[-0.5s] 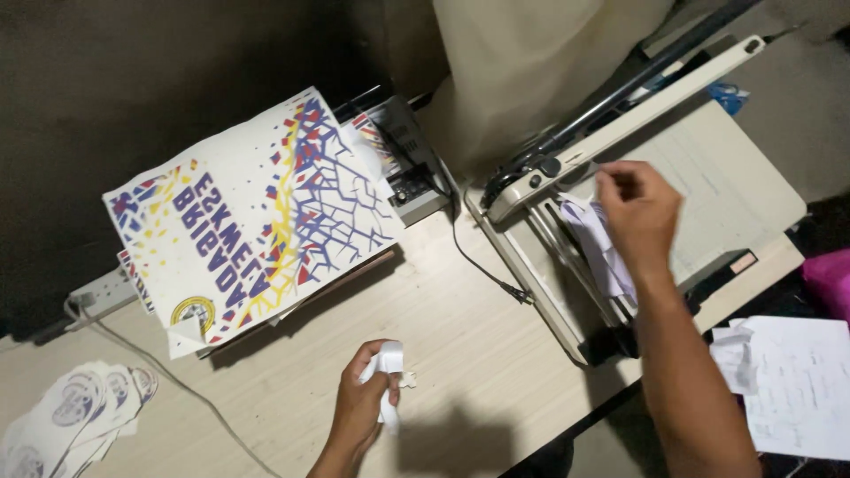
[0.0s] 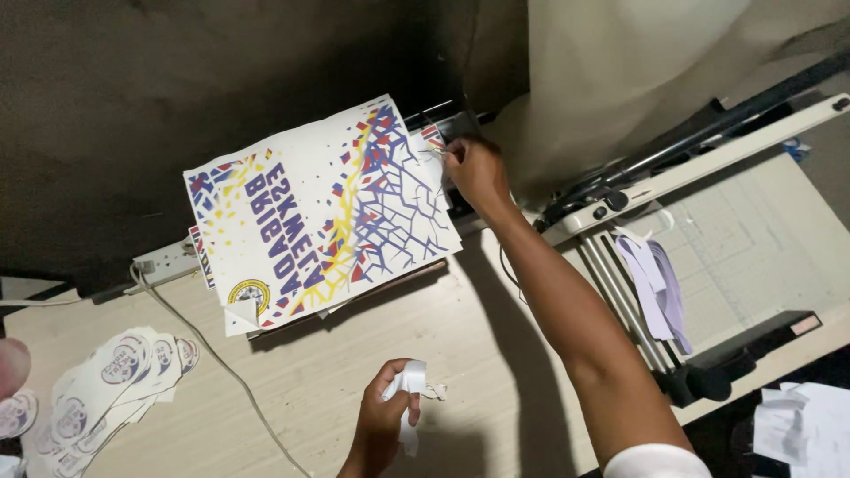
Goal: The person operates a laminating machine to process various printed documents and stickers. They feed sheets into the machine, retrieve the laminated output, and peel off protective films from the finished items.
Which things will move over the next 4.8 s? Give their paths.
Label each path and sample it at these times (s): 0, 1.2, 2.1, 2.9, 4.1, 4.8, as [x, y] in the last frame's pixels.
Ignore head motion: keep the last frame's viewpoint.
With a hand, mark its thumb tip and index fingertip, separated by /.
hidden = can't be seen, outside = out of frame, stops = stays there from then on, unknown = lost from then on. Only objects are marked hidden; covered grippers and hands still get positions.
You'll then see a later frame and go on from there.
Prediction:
crumpled white paper strips: [409, 388] [413, 381] [418, 374] [427, 376] [457, 402] hidden
small white paper scrap: [436, 392] [436, 392] [436, 392] [436, 392] [436, 392] [397, 393]
left hand: [410, 396]/[421, 372] [415, 390]/[423, 362] [422, 386]/[430, 359] [429, 389]/[439, 359] [430, 374]/[467, 345] [364, 444]/[370, 431]
right hand: [446, 153]/[449, 148] [497, 157]/[498, 148] [649, 209]/[651, 207] [684, 220]/[682, 220] [446, 421]/[444, 388] [400, 402]/[396, 379]

